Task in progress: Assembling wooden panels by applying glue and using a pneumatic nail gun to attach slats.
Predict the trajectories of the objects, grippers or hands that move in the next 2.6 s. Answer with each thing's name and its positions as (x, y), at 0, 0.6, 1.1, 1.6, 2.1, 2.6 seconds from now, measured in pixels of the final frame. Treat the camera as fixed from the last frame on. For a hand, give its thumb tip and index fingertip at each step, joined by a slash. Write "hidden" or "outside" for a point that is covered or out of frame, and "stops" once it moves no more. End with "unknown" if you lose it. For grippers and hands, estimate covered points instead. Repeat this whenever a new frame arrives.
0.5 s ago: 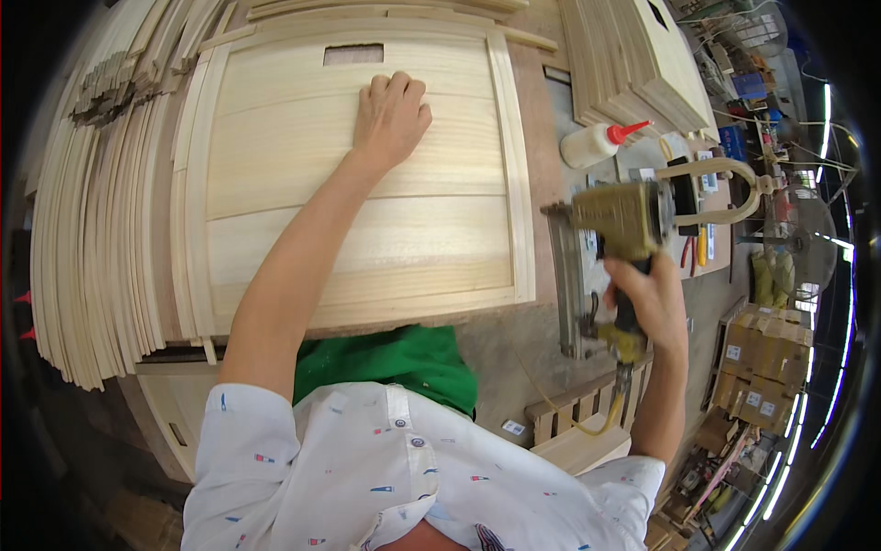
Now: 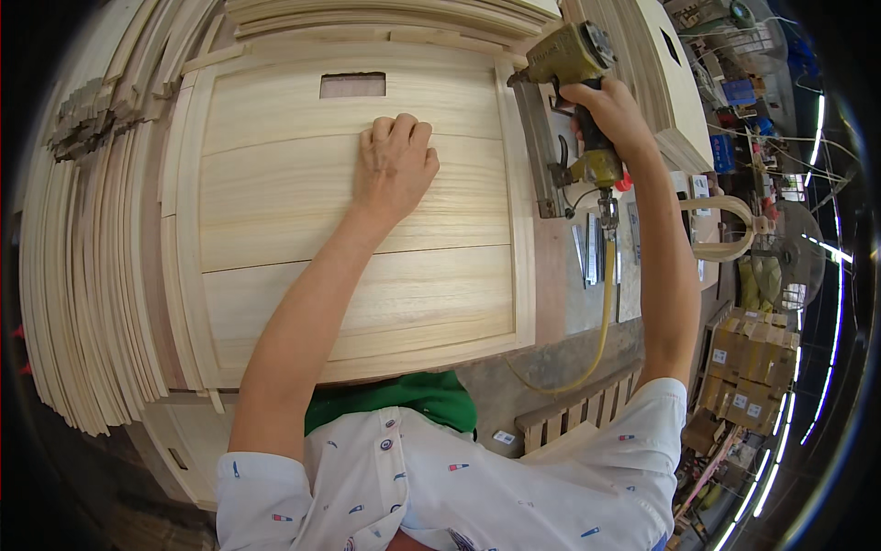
olive-green pneumatic nail gun: (571, 94) (571, 108) (586, 159) (586, 196) (586, 254) (590, 314)
right hand: (565, 89)/(567, 98) (568, 107)/(571, 122) (585, 160)/(585, 171) (584, 204)/(583, 212) (582, 272)/(586, 276) (583, 335)/(590, 336)

